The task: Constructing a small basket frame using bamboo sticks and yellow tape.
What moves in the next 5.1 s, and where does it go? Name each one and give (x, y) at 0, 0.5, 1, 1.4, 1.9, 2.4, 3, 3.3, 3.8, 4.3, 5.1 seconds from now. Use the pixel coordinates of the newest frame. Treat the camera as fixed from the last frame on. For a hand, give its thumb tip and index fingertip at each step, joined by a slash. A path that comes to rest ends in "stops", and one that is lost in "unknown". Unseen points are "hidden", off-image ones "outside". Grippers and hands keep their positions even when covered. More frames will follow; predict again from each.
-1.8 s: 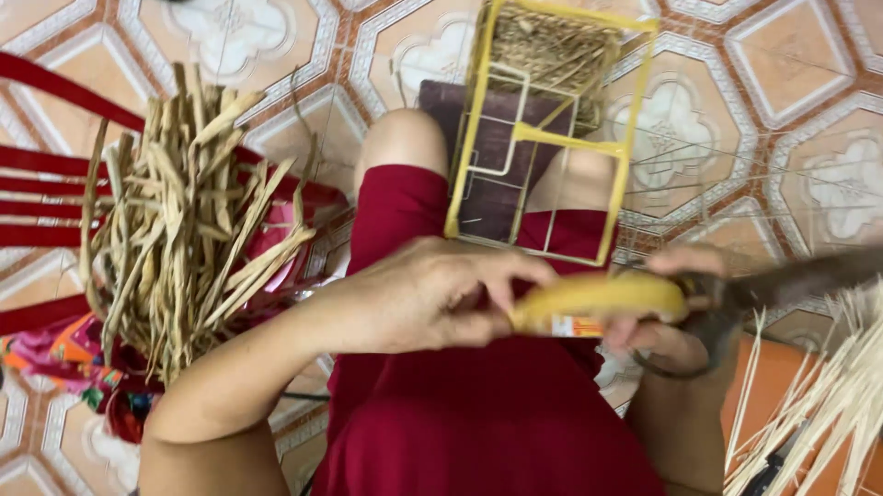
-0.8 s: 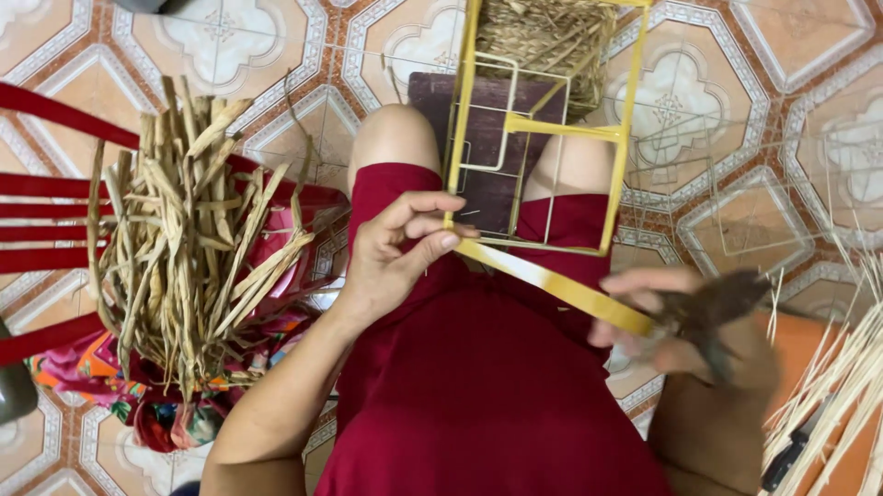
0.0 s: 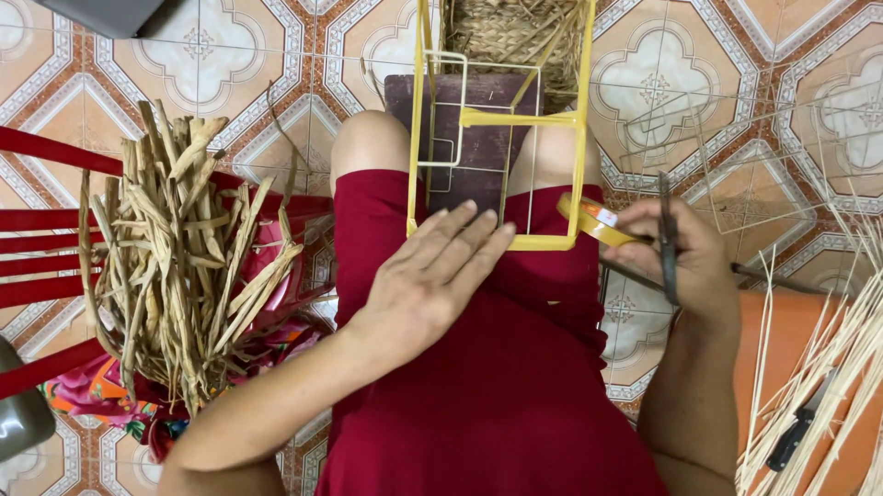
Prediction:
yellow-taped wire basket frame: (499, 117) (499, 117) (499, 117) (499, 117) (499, 117) (499, 117) (485, 108) (490, 89) (472, 107) stops
roll of yellow tape: (596, 222) (591, 224) (624, 239) (622, 217) (655, 206) (737, 129) (289, 32) (302, 121) (335, 129) (346, 155) (493, 272)
large dark metal scissors: (668, 237) (673, 225) (710, 231) (767, 301) (598, 314) (613, 277) (592, 243) (584, 199) (559, 27) (592, 63) (544, 282)
left hand: (462, 266)/(494, 234) (508, 253)/(544, 218) (580, 214)/(557, 185) (581, 244)/(581, 226) (603, 232)/(613, 211) (689, 167)/(710, 139) (319, 113)/(308, 85) (324, 168)/(317, 155) (356, 171)/(354, 159) (358, 207)/(356, 184) (392, 249)/(382, 225)
right hand: (622, 251)/(623, 223) (622, 242)/(626, 209) (649, 247)/(659, 209) (682, 283)/(738, 245) (574, 338)/(561, 321) (574, 298)/(569, 299) (542, 235)/(572, 188) (542, 201)/(554, 182) (531, 15)/(535, 12) (565, 46)/(572, 32) (502, 299)/(499, 262)

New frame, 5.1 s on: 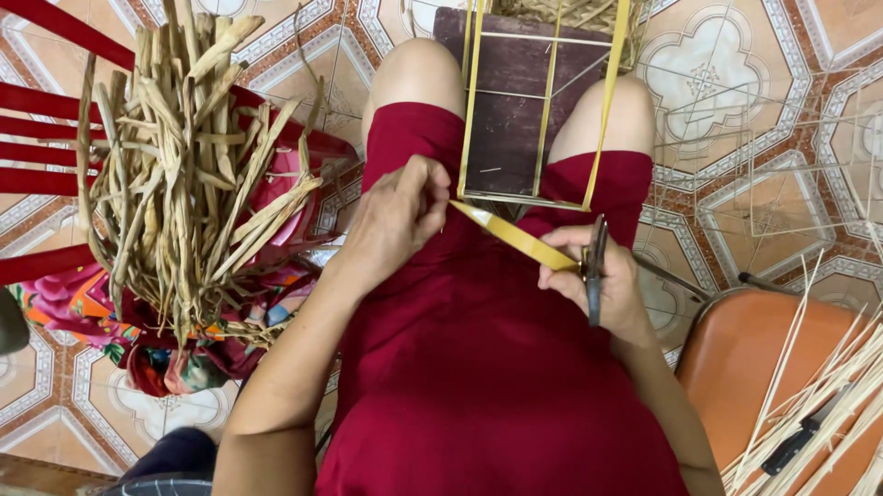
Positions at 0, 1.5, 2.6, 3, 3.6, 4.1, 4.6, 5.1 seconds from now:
yellow-taped wire basket frame: (538, 76) (538, 76) (538, 76) (538, 76) (538, 76) (538, 76) (566, 103) (559, 114)
roll of yellow tape: (541, 251) (646, 200) (667, 209) (669, 194) (677, 200) (671, 29) outside (385, 15)
large dark metal scissors: (595, 269) (591, 194) (656, 210) (695, 317) (612, 288) (643, 245) (801, 84) (769, 3)
left hand: (437, 210)/(436, 181) (512, 216)/(525, 198) (619, 197)/(613, 190) (618, 209)/(628, 201) (628, 220)/(644, 211) (670, 60)/(683, 26) (365, 40)/(359, 18) (389, 151)/(373, 100)
right hand: (547, 280)/(549, 241) (614, 207)/(626, 192) (629, 219)/(673, 200) (647, 324)/(661, 289) (599, 282)/(574, 290) (617, 223)/(638, 225) (726, 50)/(740, 33) outside

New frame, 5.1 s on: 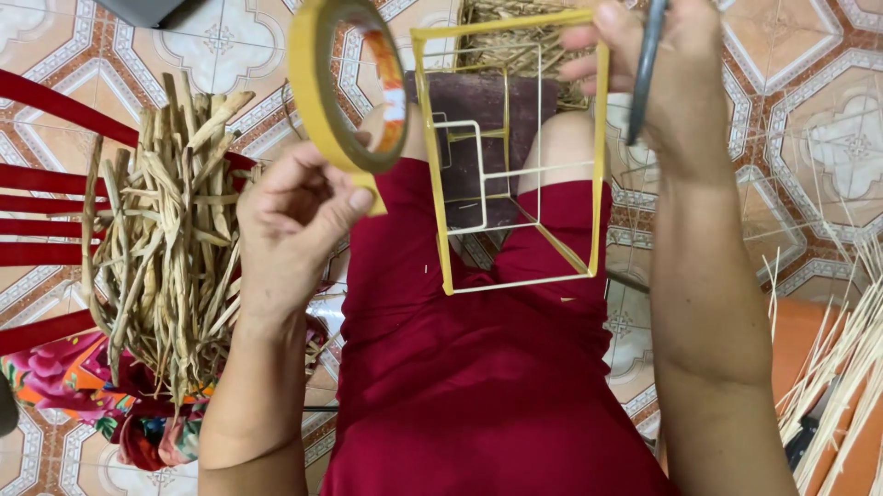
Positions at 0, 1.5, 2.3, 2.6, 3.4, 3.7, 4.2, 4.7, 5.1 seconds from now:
roll of yellow tape: (350, 85) (687, 206) (618, 190) (610, 194) (649, 164) (659, 166) (662, 157) (703, 124) outside
large dark metal scissors: (648, 55) (847, 167) (685, 162) (689, 169) (722, 278) (615, 283) (607, 260) (608, 246) (641, 193)
left hand: (362, 190)/(345, 150) (481, 195)/(469, 190) (532, 197)/(559, 158) (527, 208)/(551, 178) (618, 164)/(606, 156) (605, 182)/(615, 163) (613, 167)/(630, 149) (630, 148)/(649, 134) (612, 1)/(592, 11)
right hand: outside (766, 175)/(739, 127) (632, 185)/(638, 148) (634, 191)/(645, 156) (667, 273)/(676, 261) (593, 308)/(582, 280) (582, 271)/(566, 263) (584, 254)/(571, 247) (597, 167)/(626, 151)

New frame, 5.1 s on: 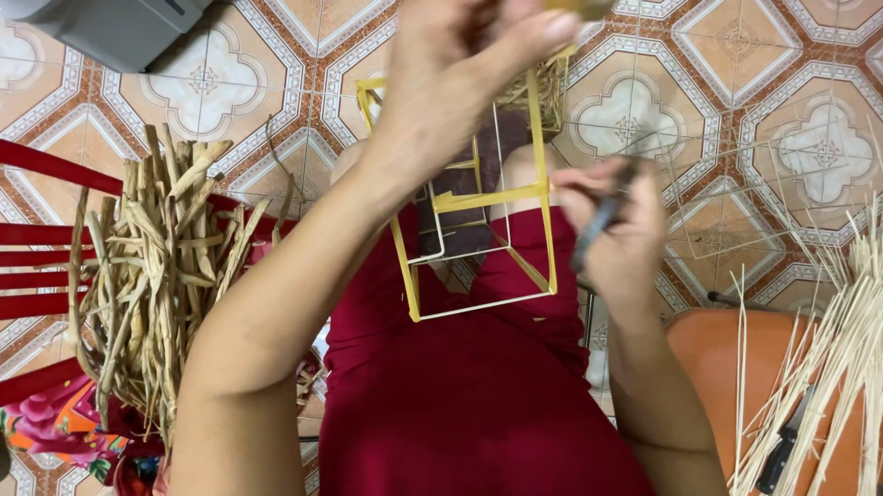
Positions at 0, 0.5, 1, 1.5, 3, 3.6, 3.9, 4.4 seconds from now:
yellow-taped wire basket frame: (462, 179) (467, 108) (477, 118) stops
roll of yellow tape: (579, 7) (353, 94) (513, 290) (501, 251) (576, 215) (602, 225) (614, 221) (571, 229)
large dark metal scissors: (607, 209) (575, 87) (645, 272) (591, 255) (637, 216) (656, 216) (671, 208) (665, 270)
left hand: (560, 36)/(544, 45) (365, 186)/(357, 160) (431, 334)/(428, 316) (405, 210)/(399, 191) (475, 241)/(493, 235) (563, 221)/(549, 192) (579, 214)/(575, 202) (567, 241)/(564, 210)
right hand: (565, 186)/(590, 170) (542, 77)/(547, 71) (569, 315)/(557, 263) (527, 281)/(530, 237) (590, 226)/(607, 191) (606, 224)/(622, 193) (612, 221)/(640, 186) (616, 279)/(634, 251)

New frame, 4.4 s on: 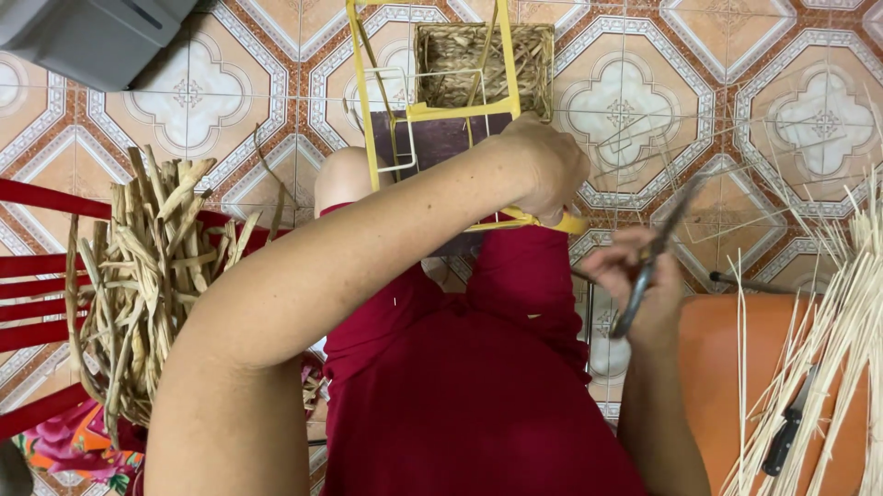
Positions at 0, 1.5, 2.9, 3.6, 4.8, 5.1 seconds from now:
yellow-taped wire basket frame: (444, 117) (444, 117) (461, 134) (442, 129) (459, 136) (457, 136)
roll of yellow tape: (555, 219) (665, 172) (342, 156) (459, 138) (558, 145) (547, 152)
large dark metal scissors: (653, 255) (568, 267) (538, 26) (546, 89) (585, 100) (561, 112)
left hand: (551, 233)/(546, 200) (617, 170)/(619, 167) (334, 212)/(333, 195) (382, 139)/(386, 124) (403, 140)/(395, 133) (392, 143)/(381, 111)
right hand: (604, 268)/(620, 237) (543, 266)/(529, 266) (507, 25)/outside (500, 127)/(501, 87) (555, 134)/(564, 100) (533, 142)/(550, 112)

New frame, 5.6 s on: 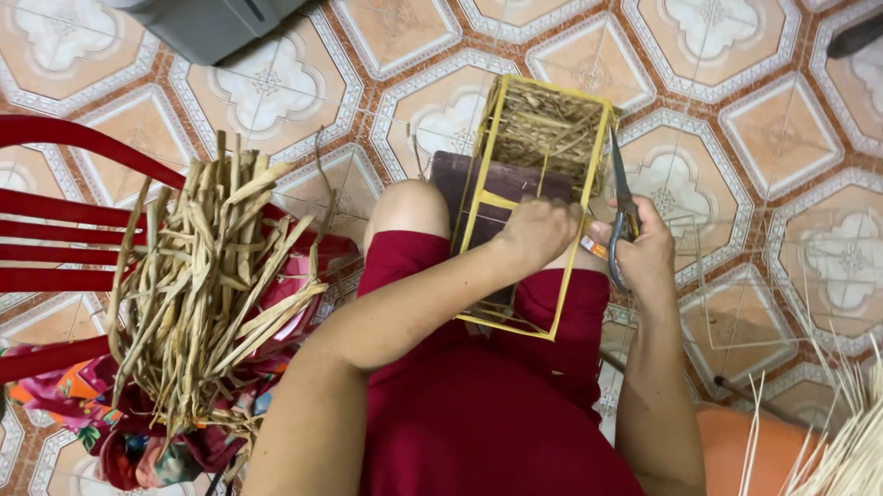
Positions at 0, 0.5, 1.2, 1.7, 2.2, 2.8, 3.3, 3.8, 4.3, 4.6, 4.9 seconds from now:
yellow-taped wire basket frame: (535, 207) (480, 208) (527, 188) (519, 195) (523, 192) (526, 188) (512, 196) (496, 191) (549, 199) (523, 194) (507, 198)
roll of yellow tape: (600, 241) (547, 235) (489, 204) (632, 241) (635, 234) (604, 226) (606, 232) (609, 239) (561, 193) (534, 196) (569, 202)
large dark metal scissors: (622, 207) (598, 216) (509, 187) (681, 221) (631, 208) (603, 206) (593, 209) (650, 236) (590, 172) (553, 162) (570, 165)
left hand: (556, 226)/(559, 215) (523, 222)/(506, 225) (447, 181)/(456, 187) (442, 177)/(447, 184) (443, 169)/(443, 186) (492, 191)/(502, 183) (566, 234)/(582, 228) (580, 233)/(566, 239) (509, 170)/(510, 190) (489, 183)/(490, 191) (465, 191)/(464, 199)
right hand: (591, 227)/(613, 204) (562, 227)/(574, 191) (486, 220)/(506, 182) (636, 238)/(657, 203) (605, 227)/(640, 203) (611, 241)/(613, 189) (602, 246)/(606, 200) (606, 243)/(623, 215) (552, 201)/(576, 163) (528, 197)/(549, 160) (545, 200)/(557, 163)

